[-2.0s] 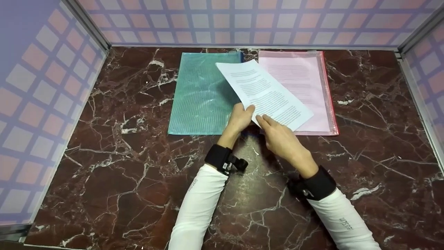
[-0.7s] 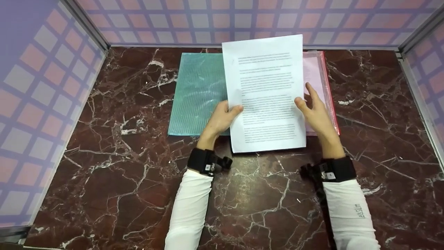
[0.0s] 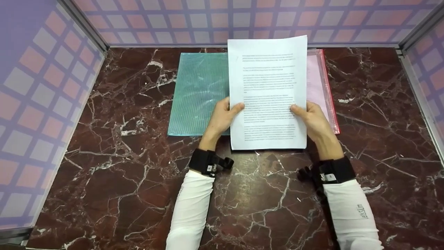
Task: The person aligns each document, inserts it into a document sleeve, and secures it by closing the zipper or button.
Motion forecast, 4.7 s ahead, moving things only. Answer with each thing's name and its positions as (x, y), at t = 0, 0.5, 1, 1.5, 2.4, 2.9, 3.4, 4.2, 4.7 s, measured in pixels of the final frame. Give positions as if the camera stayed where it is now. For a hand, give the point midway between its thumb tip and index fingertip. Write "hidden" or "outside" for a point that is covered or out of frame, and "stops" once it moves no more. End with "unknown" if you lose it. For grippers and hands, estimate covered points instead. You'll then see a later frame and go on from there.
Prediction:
white printed paper document: (268, 95) (282, 92) (297, 88) (302, 88) (303, 87) (302, 88) stops
left hand: (242, 100) (243, 99) (240, 99) (238, 106) (234, 105) (233, 110) (234, 110) (235, 107) (229, 107)
right hand: (286, 102) (300, 98) (313, 94) (316, 94) (318, 94) (317, 94) stops

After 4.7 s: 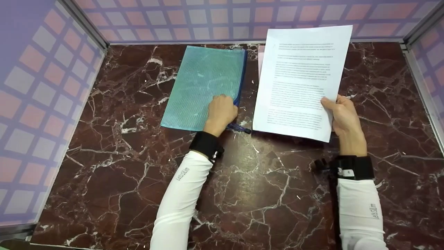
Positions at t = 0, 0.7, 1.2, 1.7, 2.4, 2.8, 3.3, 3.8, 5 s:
white printed paper document: (300, 85) (298, 85) (293, 86) (288, 88) (289, 92) (284, 98) (275, 96) (271, 91) (270, 89)
left hand: (228, 104) (224, 102) (222, 97) stops
right hand: (316, 93) (314, 92) (309, 92) (306, 93) (309, 96) (303, 100) (294, 99) (289, 95) (289, 94)

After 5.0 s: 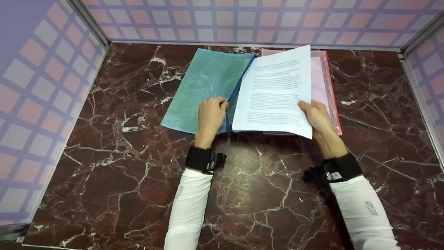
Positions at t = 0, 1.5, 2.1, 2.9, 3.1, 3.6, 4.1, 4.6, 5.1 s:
white printed paper document: (274, 92) (269, 91) (262, 92) (254, 96) (254, 96) (247, 95) (234, 95) (229, 94) (227, 95)
teal mesh sleeve with blue zipper: (209, 90) (207, 91) (209, 94) (213, 94) (213, 95) (215, 95) (218, 96) (219, 95) (223, 97)
left hand: (225, 99) (226, 99) (232, 106) (233, 104) (234, 104) (237, 107) (240, 109) (241, 110) (244, 111)
right hand: (293, 98) (288, 95) (280, 94) (281, 100) (281, 103) (272, 103) (260, 102) (256, 102) (252, 105)

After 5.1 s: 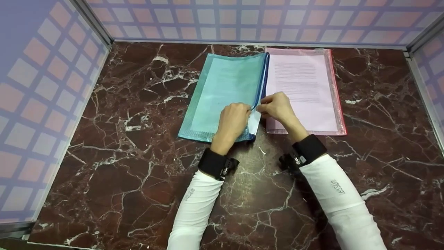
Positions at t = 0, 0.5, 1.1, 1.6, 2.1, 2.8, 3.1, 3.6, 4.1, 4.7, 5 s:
white printed paper document: (230, 94) (226, 94) (219, 92) (213, 91) (214, 91) (214, 91) (214, 92) (216, 91) (219, 88) (226, 88) (227, 88)
teal mesh sleeve with blue zipper: (226, 96) (227, 96) (221, 94) (214, 92) (215, 92) (215, 92) (215, 92) (217, 91) (219, 88) (225, 88) (227, 88)
left hand: (248, 111) (250, 110) (241, 103) (233, 100) (241, 109) (236, 128) (235, 130) (233, 120) (233, 110) (239, 110) (241, 111)
right hand: (255, 104) (252, 106) (251, 94) (267, 100) (273, 107) (275, 106) (274, 107) (270, 107) (260, 112) (245, 115) (243, 118)

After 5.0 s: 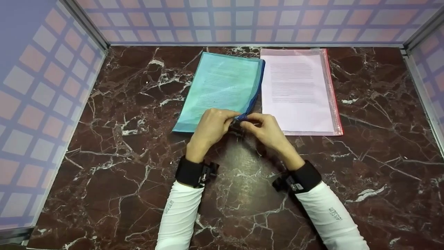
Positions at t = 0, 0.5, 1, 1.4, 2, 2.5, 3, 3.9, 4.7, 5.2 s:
white printed paper document: (222, 91) (223, 91) (228, 92) (237, 91) (251, 86) (252, 87) (250, 87) (244, 87) (244, 86) (247, 84)
teal mesh sleeve with blue zipper: (222, 91) (223, 91) (228, 92) (237, 91) (251, 86) (252, 87) (250, 87) (244, 87) (244, 86) (247, 84)
left hand: (236, 113) (237, 114) (240, 116) (239, 114) (225, 109) (218, 106) (211, 104) (198, 101) (199, 101) (210, 100)
right hand: (239, 120) (248, 115) (260, 112) (268, 109) (280, 104) (282, 103) (293, 101) (313, 99) (314, 93) (296, 93)

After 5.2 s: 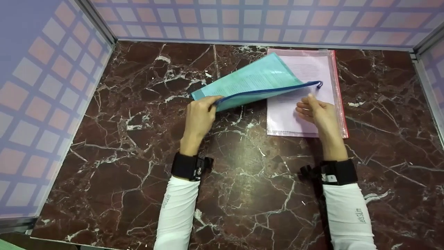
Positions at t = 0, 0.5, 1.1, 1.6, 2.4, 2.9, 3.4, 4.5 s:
white printed paper document: (254, 83) (261, 88) (267, 92) (269, 93) (265, 86) (265, 85) (251, 85) (227, 96)
teal mesh sleeve with blue zipper: (254, 83) (261, 88) (267, 92) (269, 94) (265, 87) (265, 87) (250, 85) (227, 98)
left hand: (216, 98) (245, 111) (265, 131) (264, 134) (218, 96) (220, 101) (207, 101) (189, 111)
right hand: (302, 94) (292, 96) (276, 105) (280, 104) (281, 100) (283, 99) (278, 102) (255, 108)

